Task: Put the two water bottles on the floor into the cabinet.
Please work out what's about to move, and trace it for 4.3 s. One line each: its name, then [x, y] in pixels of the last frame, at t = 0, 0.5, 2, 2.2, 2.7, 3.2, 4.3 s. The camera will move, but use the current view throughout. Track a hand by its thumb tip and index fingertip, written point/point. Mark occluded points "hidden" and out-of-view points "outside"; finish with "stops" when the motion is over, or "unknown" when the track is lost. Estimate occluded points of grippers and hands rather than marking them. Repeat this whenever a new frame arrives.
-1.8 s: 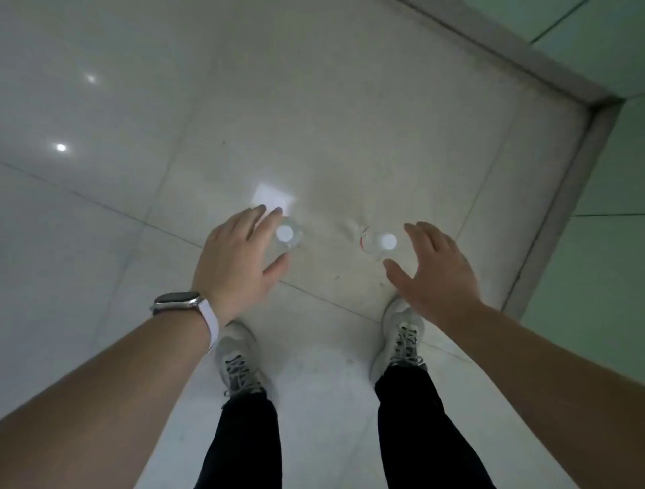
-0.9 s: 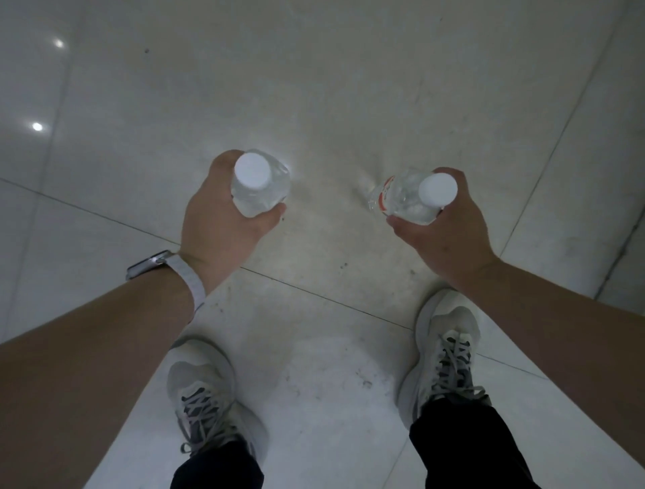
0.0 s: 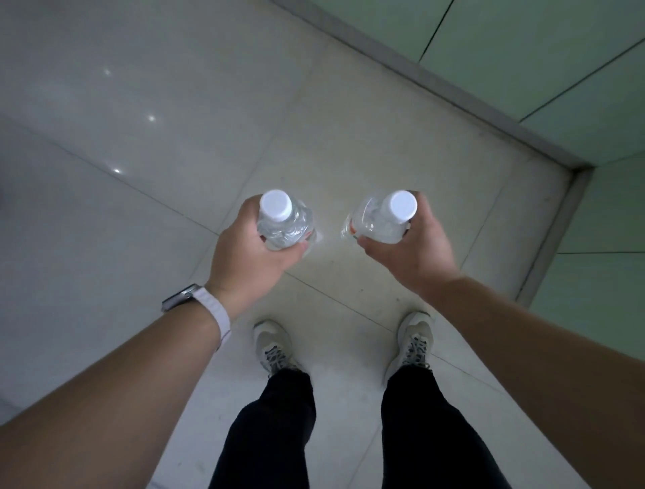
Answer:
left hand: [309, 238]/[279, 204] outside unknown

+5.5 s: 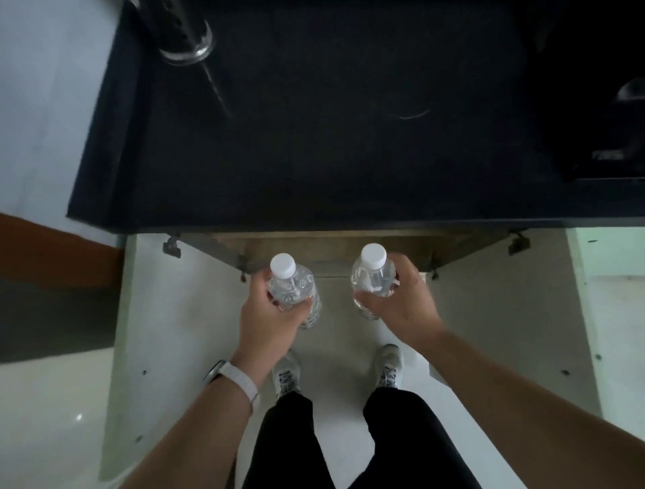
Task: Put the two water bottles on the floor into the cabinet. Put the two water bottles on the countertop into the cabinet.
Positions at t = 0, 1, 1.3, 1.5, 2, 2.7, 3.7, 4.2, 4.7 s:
clear water bottle with red and white label: [294, 291] [315, 252] [315, 227] [313, 212] [304, 179] [305, 184] hidden hidden hidden
clear water bottle with red and white label: [372, 281] [353, 250] [359, 225] [360, 208] [347, 175] [346, 171] hidden hidden hidden
left hand: [311, 302]/[284, 271] [321, 248]/[313, 236] [322, 218]/[312, 205] [324, 202]/[313, 186] [316, 169]/[299, 151] [317, 194]/[308, 181] [328, 276]/[325, 255] [359, 297]/[356, 260] [490, 344]/[507, 275]
right hand: [355, 293]/[377, 261] [346, 252]/[356, 234] [350, 221]/[363, 204] [352, 197]/[366, 180] [335, 167]/[353, 142] [346, 189]/[357, 170] [357, 280]/[363, 261] [410, 308]/[419, 275] [621, 435]/[627, 356]

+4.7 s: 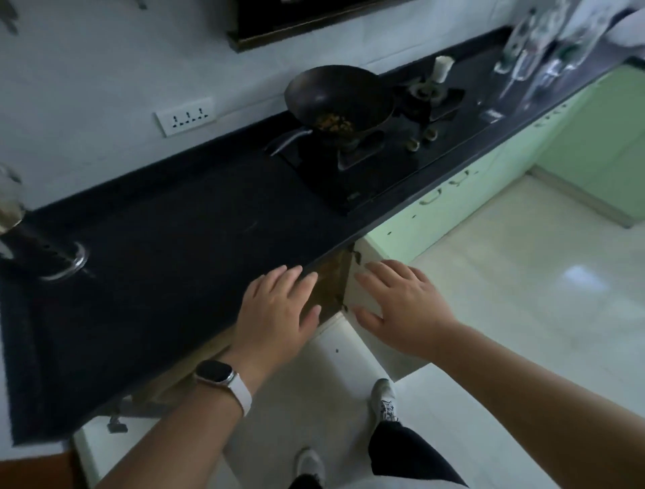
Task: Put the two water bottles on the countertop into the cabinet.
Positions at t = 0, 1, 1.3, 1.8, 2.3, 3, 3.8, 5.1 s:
left hand: [315, 306]/[309, 277] [606, 201]/[591, 180] outside outside outside outside outside [546, 43]/[528, 37]
right hand: [355, 302]/[359, 278] outside/[639, 195] outside outside outside outside outside [582, 42]/[576, 34]

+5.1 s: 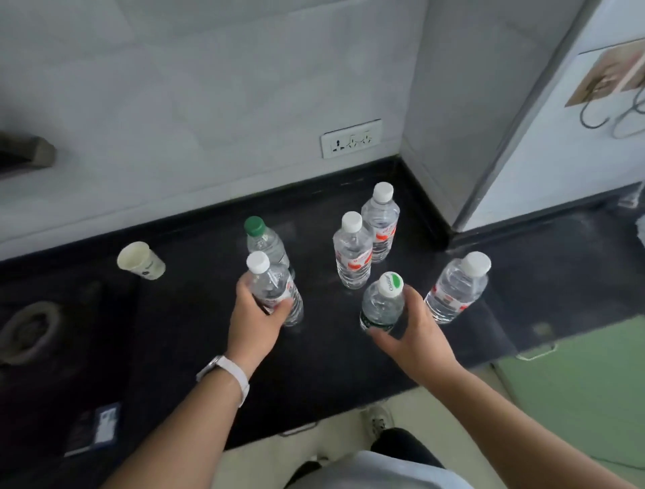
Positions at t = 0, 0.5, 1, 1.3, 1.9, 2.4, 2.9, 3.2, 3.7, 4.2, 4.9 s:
clear water bottle with red and white label: [274, 289] [274, 293] [217, 374] outside outside outside outside hidden hidden hidden hidden
green-label water bottle with white and green cap: [382, 305] [376, 295] [289, 336] [189, 442] outside outside outside outside hidden hidden hidden
left hand: [290, 301]/[258, 274] [293, 299]/[262, 286] [241, 378]/[203, 367] outside outside outside unknown
right hand: [369, 334]/[398, 288] [364, 317]/[380, 281] [282, 366]/[285, 323] [184, 484]/[180, 435] outside outside outside outside unknown

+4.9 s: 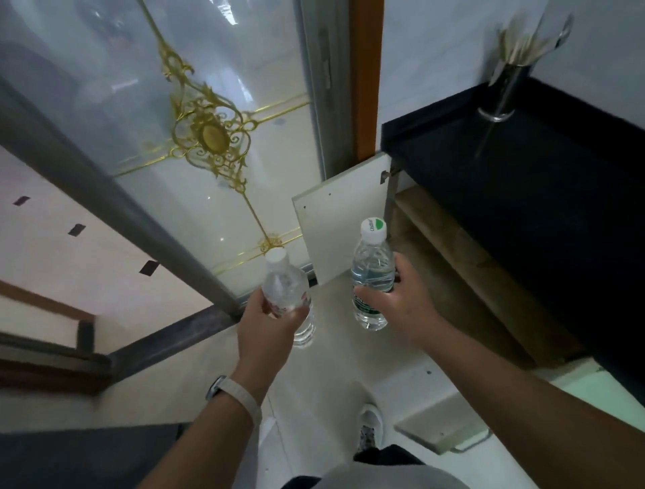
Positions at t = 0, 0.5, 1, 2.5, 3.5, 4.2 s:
clear water bottle with red and white label: [288, 298] [358, 221] [366, 188] [412, 226] [420, 184] [419, 187]
green-label water bottle with white and green cap: [373, 275] [437, 232] [425, 221] [443, 252] [446, 197] [443, 198]
left hand: [311, 304]/[287, 284] [368, 234]/[358, 219] [371, 203]/[369, 188] [416, 234]/[415, 222] [429, 187]/[423, 176] [415, 211]/[417, 198]
right hand: [354, 292]/[371, 264] [417, 243]/[442, 228] [408, 226]/[437, 223] [437, 253]/[450, 249] [440, 191]/[458, 187] [435, 212]/[449, 204]

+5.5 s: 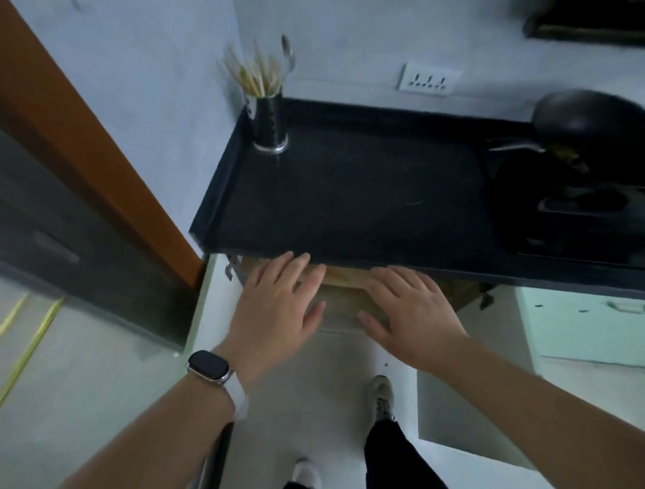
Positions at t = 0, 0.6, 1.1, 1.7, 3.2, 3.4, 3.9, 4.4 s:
left hand: [318, 301]/[314, 270] [483, 317]/[476, 271] outside outside outside outside outside outside
right hand: [368, 317]/[369, 288] [590, 348]/[588, 293] outside outside outside outside outside outside

